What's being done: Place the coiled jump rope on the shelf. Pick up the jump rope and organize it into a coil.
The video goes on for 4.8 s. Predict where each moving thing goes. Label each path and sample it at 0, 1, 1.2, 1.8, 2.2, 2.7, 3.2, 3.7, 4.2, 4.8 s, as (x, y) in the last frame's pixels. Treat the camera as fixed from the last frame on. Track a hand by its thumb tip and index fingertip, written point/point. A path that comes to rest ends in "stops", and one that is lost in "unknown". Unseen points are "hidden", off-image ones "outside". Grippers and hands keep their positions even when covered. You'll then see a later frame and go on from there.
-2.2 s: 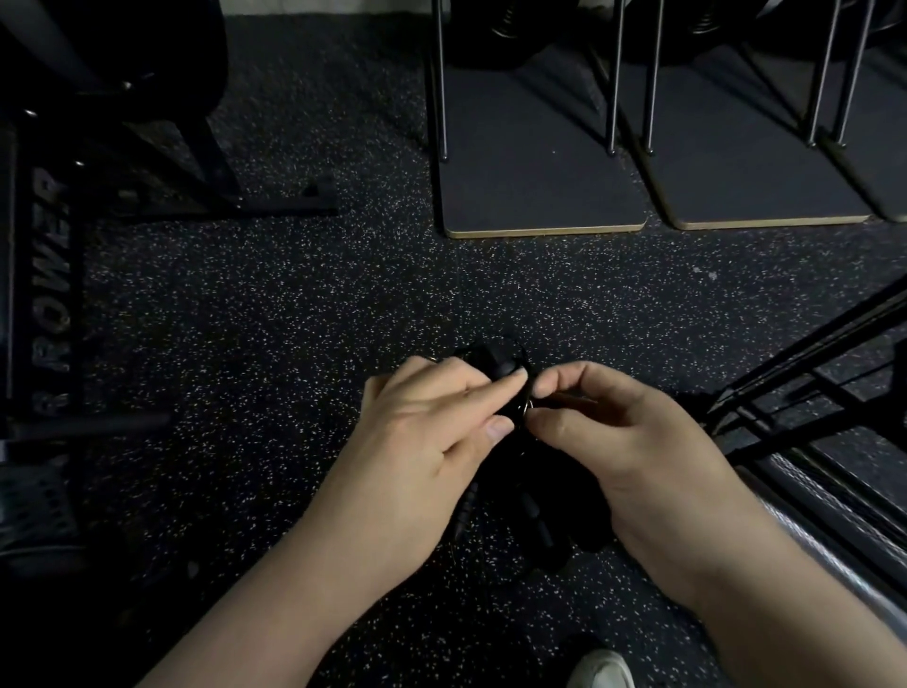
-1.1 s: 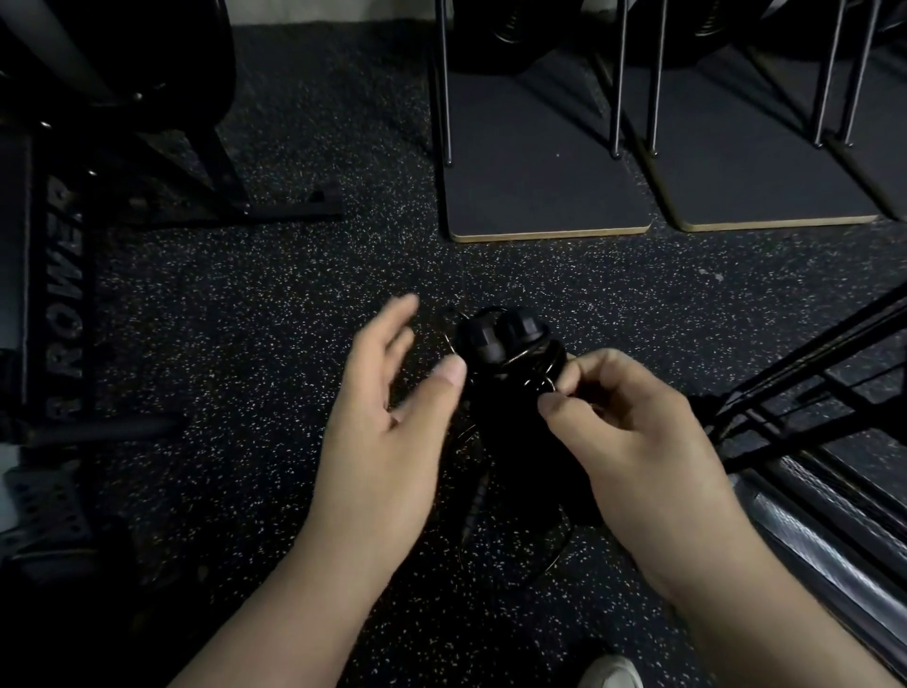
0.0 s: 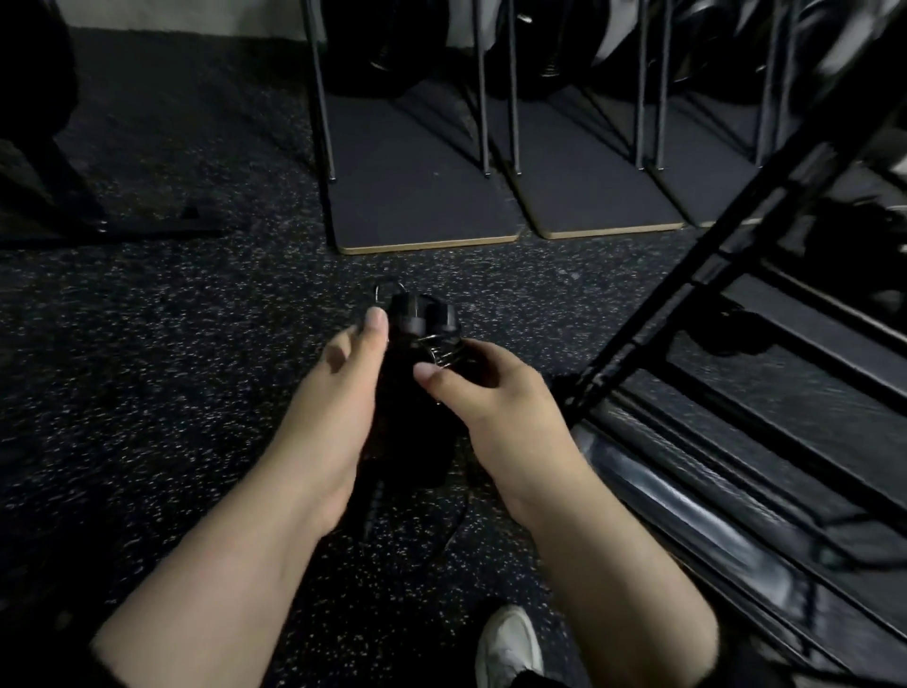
black jump rope with foam handles: (419, 366) (821, 386) (804, 383) (846, 400) hidden hidden hidden hidden hidden hidden
black jump rope with foam handles: (411, 514) (411, 514) (411, 514) (411, 514) (411, 514) (411, 514) (393, 418) (362, 380) (336, 356) (356, 363)
left hand: (379, 298)/(400, 309) (595, 312)/(587, 314) (571, 307)/(560, 309) (456, 300)/(454, 304) (282, 379)/(294, 379) (304, 405)/(312, 409) (345, 426)/(351, 427) (308, 379)/(309, 360) (273, 355)/(271, 379) (227, 353)/(236, 336)
right hand: (419, 371)/(432, 351) (808, 354)/(816, 370) (802, 360)/(794, 376) (643, 385)/(641, 410) (423, 447)/(424, 461) (373, 498)/(371, 478) (379, 452)/(382, 440) (386, 392)/(398, 389) (385, 316)/(403, 323) (441, 370)/(405, 379)

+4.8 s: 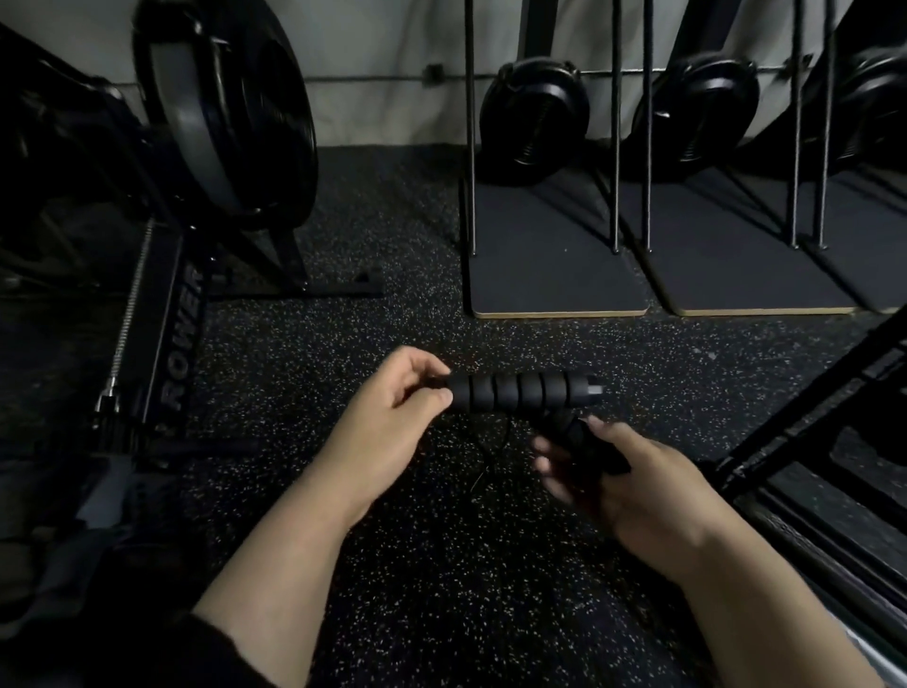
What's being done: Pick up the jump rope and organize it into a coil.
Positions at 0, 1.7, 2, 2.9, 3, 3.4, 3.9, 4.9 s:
black jump rope with foam handles: (539, 411) (495, 451) (505, 479) (529, 510) (516, 528) (515, 506) (543, 420) (494, 558)
left hand: (445, 392)/(458, 381) (499, 386)/(507, 403) (432, 353)/(447, 324) (508, 455)/(516, 447) (507, 462)/(508, 440) (499, 442)/(498, 445) (502, 429)/(487, 458) (508, 454)/(491, 456)
right hand: (593, 428)/(558, 432) (469, 454)/(475, 428) (494, 467)/(484, 459) unknown

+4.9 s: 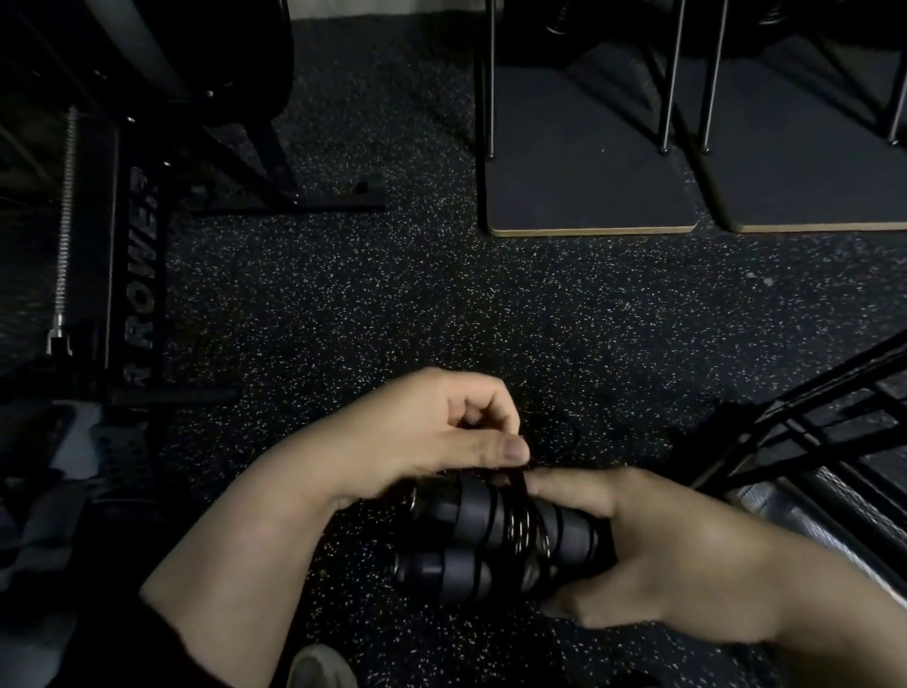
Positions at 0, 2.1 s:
black jump rope with foam handles: (507, 536) (542, 407)
left hand: (533, 458)/(508, 457) (512, 396)/(517, 410)
right hand: (547, 597)/(468, 515) (540, 527)/(561, 369)

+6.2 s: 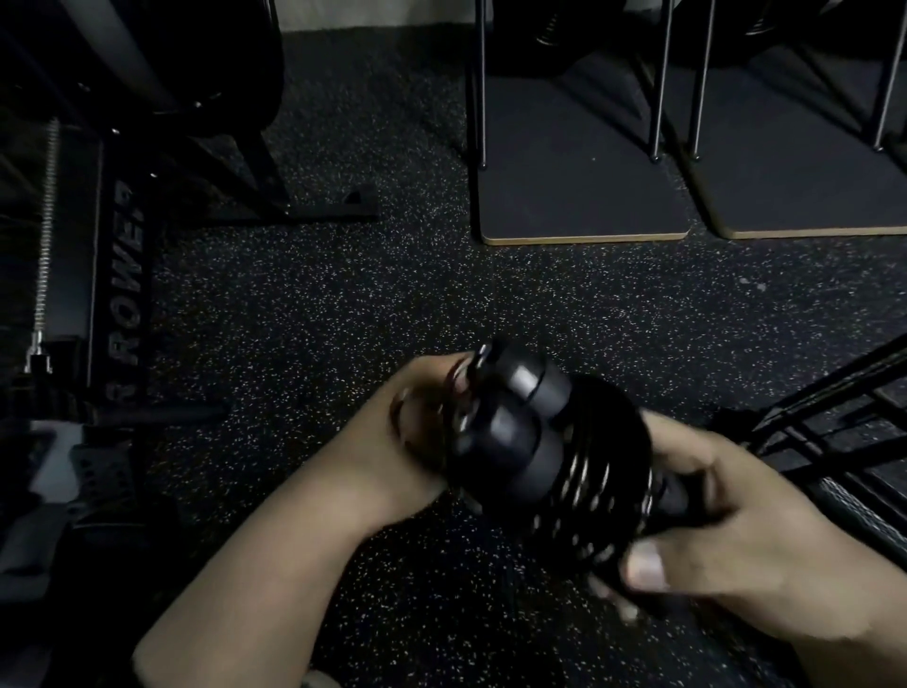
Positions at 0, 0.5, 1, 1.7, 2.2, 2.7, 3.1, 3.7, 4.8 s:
black jump rope with foam handles: hidden (582, 387) (609, 404) (627, 421) (618, 419) (614, 420) (613, 420) (584, 422) (567, 407)

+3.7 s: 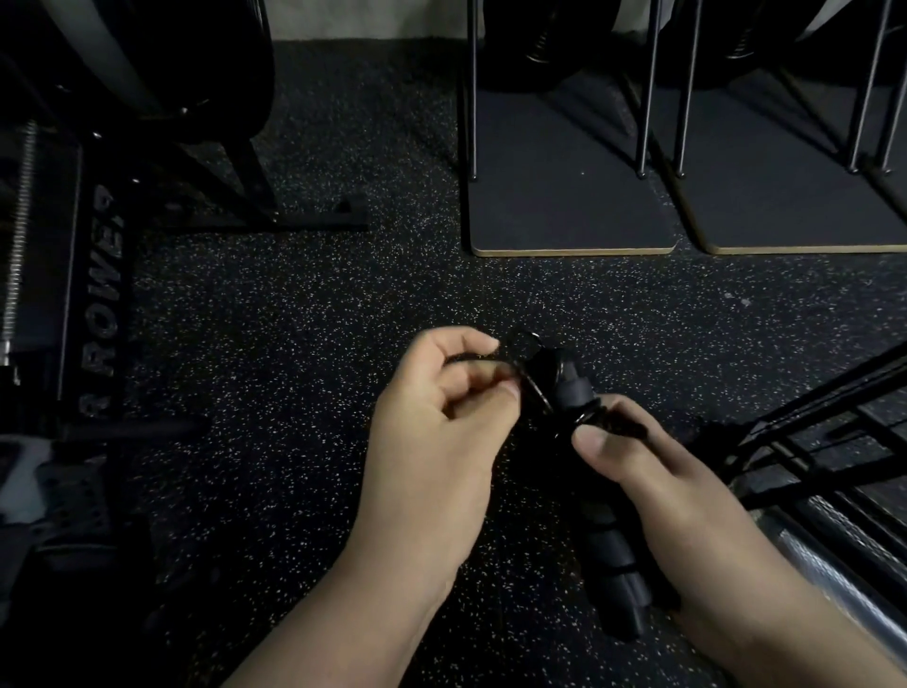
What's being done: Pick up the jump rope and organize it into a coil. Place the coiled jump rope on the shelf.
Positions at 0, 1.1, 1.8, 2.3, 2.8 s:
black jump rope with foam handles: (578, 447) (560, 430) (821, 512) outside outside
left hand: (519, 389)/(523, 350) (540, 397)/(546, 407) (872, 482)/(813, 384) unknown
right hand: (565, 443)/(544, 431) (509, 476)/(583, 359) (722, 565)/(863, 402) outside outside

